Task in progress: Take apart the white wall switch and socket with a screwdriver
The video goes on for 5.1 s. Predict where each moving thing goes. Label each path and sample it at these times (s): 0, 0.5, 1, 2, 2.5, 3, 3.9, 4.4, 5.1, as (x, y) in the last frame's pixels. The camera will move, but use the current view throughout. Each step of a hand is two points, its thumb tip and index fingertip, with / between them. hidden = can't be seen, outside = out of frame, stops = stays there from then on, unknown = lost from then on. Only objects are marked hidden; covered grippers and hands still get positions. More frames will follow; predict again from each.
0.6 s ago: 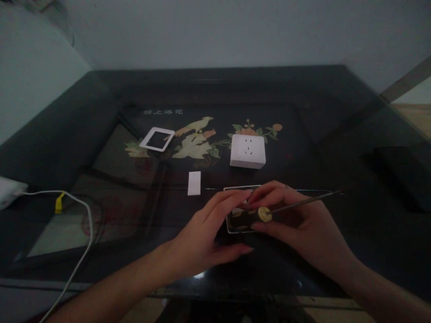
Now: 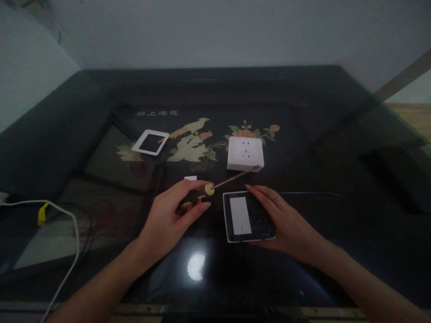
yellow and black screwdriver: (208, 189) (208, 203) (208, 206) (214, 207) (211, 202) stops
white switch box with dark interior: (248, 216) (276, 200) (273, 203) (267, 207) (272, 205) (251, 226) stops
white rectangular switch rocker: (240, 215) (240, 215) (240, 215) (259, 211) (262, 208) (239, 232) (221, 227) (176, 175) (179, 169)
left hand: (206, 200)/(209, 187) (202, 209)/(209, 195) (198, 210)/(206, 198) (214, 208)/(216, 204) (207, 203)/(208, 198) (225, 227)/(226, 199) (219, 235)/(229, 222) (175, 177)/(182, 173) (187, 191)/(197, 177)
right hand: (249, 238)/(245, 188) (274, 220)/(273, 175) (277, 220)/(262, 191) (270, 226)/(257, 195) (272, 222)/(259, 193) (258, 244)/(238, 214) (254, 244)/(238, 207) (256, 241)/(240, 208) (257, 241)/(240, 206)

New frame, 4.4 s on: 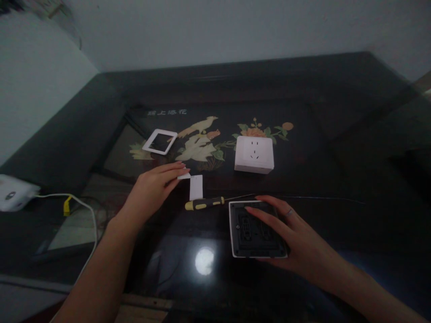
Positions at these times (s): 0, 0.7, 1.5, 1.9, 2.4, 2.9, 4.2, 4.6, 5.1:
yellow and black screwdriver: (218, 201) (218, 201) (218, 201) (241, 192) (288, 174) (322, 194) (331, 206) (298, 197) (300, 192)
white switch box with dark interior: (257, 230) (258, 229) (248, 241) (248, 241) (248, 241) (257, 231) (253, 221) (252, 221) (249, 216)
white rectangular switch rocker: (184, 174) (187, 168) (192, 164) (191, 168) stops
left hand: (182, 176)/(190, 172) (194, 191)/(204, 177) (191, 178)/(204, 172) (181, 173)/(193, 167) (203, 187)/(216, 183) (251, 267)/(252, 201) (245, 242)/(247, 194) (246, 242)/(247, 193) (243, 238)/(244, 188)
right hand: (263, 246)/(247, 211) (264, 245)/(247, 209) (220, 227)/(210, 209) (191, 203)/(192, 203) (282, 192)/(284, 153) (349, 172)/(362, 149) (346, 206)/(423, 175) (298, 207)/(287, 184) (288, 192)/(289, 184)

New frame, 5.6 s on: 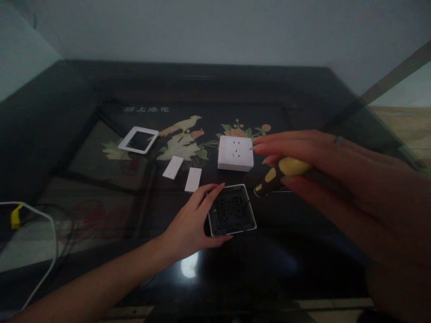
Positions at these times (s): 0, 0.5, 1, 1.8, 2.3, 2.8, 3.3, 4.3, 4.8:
yellow and black screwdriver: (269, 181) (265, 190) (262, 186) (265, 184) (268, 185) (267, 180) (263, 188) (267, 190) (267, 188)
right hand: (281, 182)/(269, 157) (276, 191)/(246, 159) (277, 182)/(245, 152) (273, 175)/(252, 150) (280, 184)/(253, 153) (276, 176)/(256, 150) (265, 187)/(248, 158) (265, 192)/(256, 175) (265, 183)/(257, 164)

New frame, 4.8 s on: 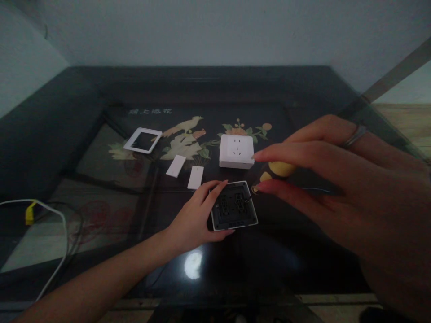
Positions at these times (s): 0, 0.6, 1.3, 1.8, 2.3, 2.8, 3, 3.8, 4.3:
right hand: (264, 174)/(256, 156) (281, 176)/(259, 157) (263, 174)/(253, 158) (263, 169)/(253, 148) (268, 169)/(252, 141) (278, 170)/(254, 143) (264, 181)/(258, 158) (277, 177)/(256, 148) (272, 176)/(259, 157)

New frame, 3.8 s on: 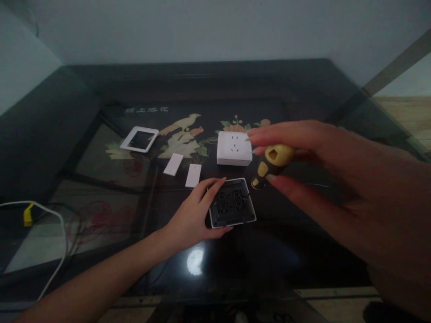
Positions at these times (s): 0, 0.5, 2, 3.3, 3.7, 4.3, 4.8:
right hand: (272, 174)/(250, 144) (267, 172)/(252, 153) (256, 174)/(246, 154) (246, 181)/(246, 155) (259, 177)/(243, 149) (256, 165)/(248, 148) (255, 169)/(238, 143)

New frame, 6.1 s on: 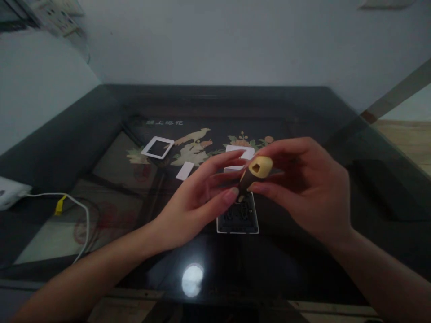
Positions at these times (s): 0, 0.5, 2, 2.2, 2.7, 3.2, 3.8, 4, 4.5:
yellow and black screwdriver: (247, 182) (202, 175) (209, 184) (222, 182) (226, 188) (230, 194) (226, 191) (228, 192) (222, 188)
left hand: (239, 195)/(251, 158) (211, 178)/(195, 132) (214, 197)/(214, 158) (219, 187)/(236, 163) (248, 210)/(246, 186) (246, 208)/(254, 189) (246, 203)/(248, 180) (229, 197)/(263, 179) (223, 198)/(256, 155)
right hand: (245, 189)/(259, 158) (247, 218)/(243, 182) (242, 232)/(237, 195) stops

